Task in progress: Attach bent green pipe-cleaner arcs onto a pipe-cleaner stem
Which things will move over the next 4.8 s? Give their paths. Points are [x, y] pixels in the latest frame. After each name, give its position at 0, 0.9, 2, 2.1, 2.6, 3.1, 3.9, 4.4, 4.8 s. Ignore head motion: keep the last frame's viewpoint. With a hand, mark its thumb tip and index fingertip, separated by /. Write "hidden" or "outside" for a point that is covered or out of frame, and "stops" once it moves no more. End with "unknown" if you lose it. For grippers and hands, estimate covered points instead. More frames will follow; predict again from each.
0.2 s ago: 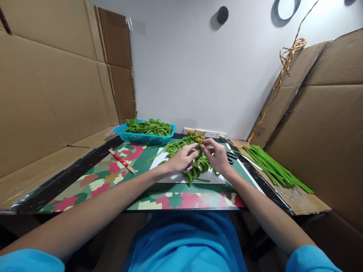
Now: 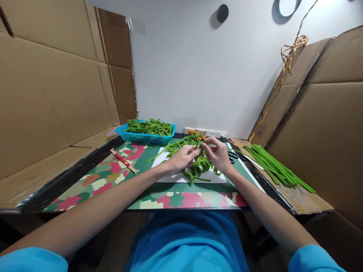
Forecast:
left hand: [207, 151]/[200, 155] [202, 145]/[197, 145] [202, 147]/[196, 149] [201, 146]/[196, 149] [200, 149]/[195, 154] [201, 148]/[194, 154] [203, 145]/[196, 150] stops
right hand: [201, 145]/[204, 146] [201, 143]/[199, 143] [197, 149]/[199, 156] [197, 150]/[200, 158] [199, 153]/[199, 159] [197, 153]/[199, 156] [199, 149]/[200, 147] [200, 148]/[199, 142] [200, 147]/[200, 139]

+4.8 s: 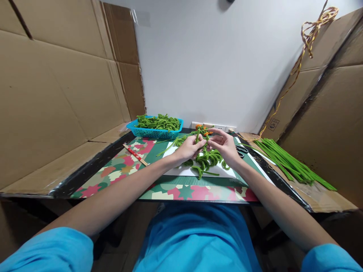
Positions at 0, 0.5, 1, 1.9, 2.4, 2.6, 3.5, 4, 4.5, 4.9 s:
left hand: [210, 140]/[202, 145] [202, 133]/[203, 141] [210, 141]/[201, 148] [210, 144]/[204, 145] [213, 147]/[207, 152] [213, 145]/[207, 150] [207, 141]/[204, 144] [208, 140]/[203, 143] [212, 143]/[206, 147] [212, 146]/[208, 149]
right hand: [207, 141]/[207, 132] [208, 140]/[208, 139] [207, 141]/[207, 136] [208, 140]/[208, 141] [211, 140]/[204, 137] [211, 140]/[206, 140] [206, 143]/[206, 145] [206, 144]/[206, 146] [208, 141]/[209, 143] [207, 143]/[210, 145]

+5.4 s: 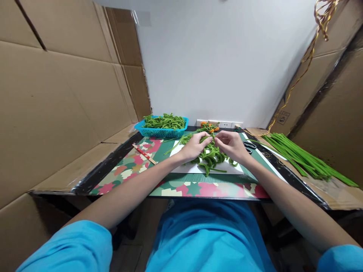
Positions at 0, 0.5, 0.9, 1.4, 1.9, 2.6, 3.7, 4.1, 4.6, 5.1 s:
right hand: [212, 139]/[216, 144] [213, 140]/[215, 145] [216, 140]/[212, 141] [215, 145]/[212, 152] [214, 142]/[212, 148] [216, 141]/[210, 137] [215, 140]/[215, 144] [212, 142]/[212, 145] [215, 142]/[211, 138] [214, 143]/[211, 140]

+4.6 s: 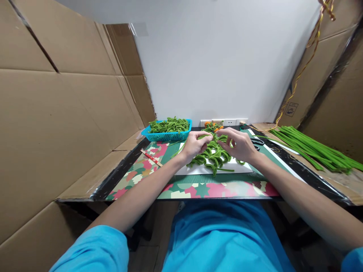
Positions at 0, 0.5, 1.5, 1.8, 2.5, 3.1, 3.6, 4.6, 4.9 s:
right hand: [220, 141]/[215, 137] [219, 142]/[215, 140] [219, 139]/[223, 146] [219, 138]/[226, 145] [218, 133]/[224, 143] [216, 133]/[221, 144] [218, 140]/[219, 143] [217, 134]/[225, 142] [216, 137]/[223, 143]

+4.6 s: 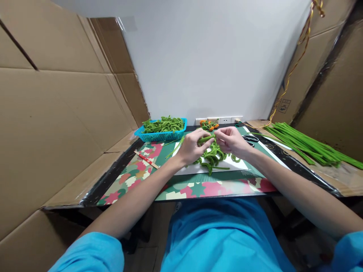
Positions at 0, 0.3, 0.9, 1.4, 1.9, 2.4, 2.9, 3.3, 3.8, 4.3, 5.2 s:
left hand: [213, 140]/[212, 141] [215, 136]/[213, 142] [212, 140]/[213, 140] [216, 135]/[213, 141] [213, 135]/[211, 139] [216, 139]/[212, 140] [216, 140]/[214, 140] [213, 136]/[212, 137] [213, 136]/[210, 139] [214, 136]/[211, 139] [219, 138]/[214, 149]
right hand: [212, 133]/[220, 140] [211, 136]/[218, 142] [211, 134]/[219, 143] [213, 134]/[217, 141] [213, 137]/[215, 140] [211, 137]/[217, 145] [212, 135]/[218, 143] [217, 136]/[214, 129] [223, 128]/[222, 131] [215, 136]/[214, 140] [219, 127]/[218, 131]

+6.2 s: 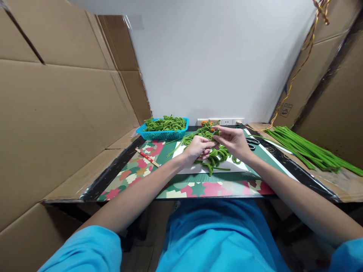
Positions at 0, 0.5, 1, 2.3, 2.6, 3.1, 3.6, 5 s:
green pipe-cleaner stem with attached arcs: [214, 140] [214, 138] [215, 139] [214, 138] [213, 138] [208, 133] [210, 138] [206, 136]
left hand: [219, 144]/[217, 150] [219, 139]/[214, 147] [222, 138]/[213, 146] [222, 141]/[211, 147] [221, 142]/[210, 149] [214, 137]/[207, 143] [218, 139]/[212, 147] [207, 137]/[197, 145]
right hand: [214, 137]/[209, 131] [217, 133]/[211, 131] [221, 134]/[214, 133] [216, 131]/[210, 130] [216, 134]/[210, 132] [213, 132]/[205, 127] [210, 133]/[209, 137] [213, 134]/[214, 136]

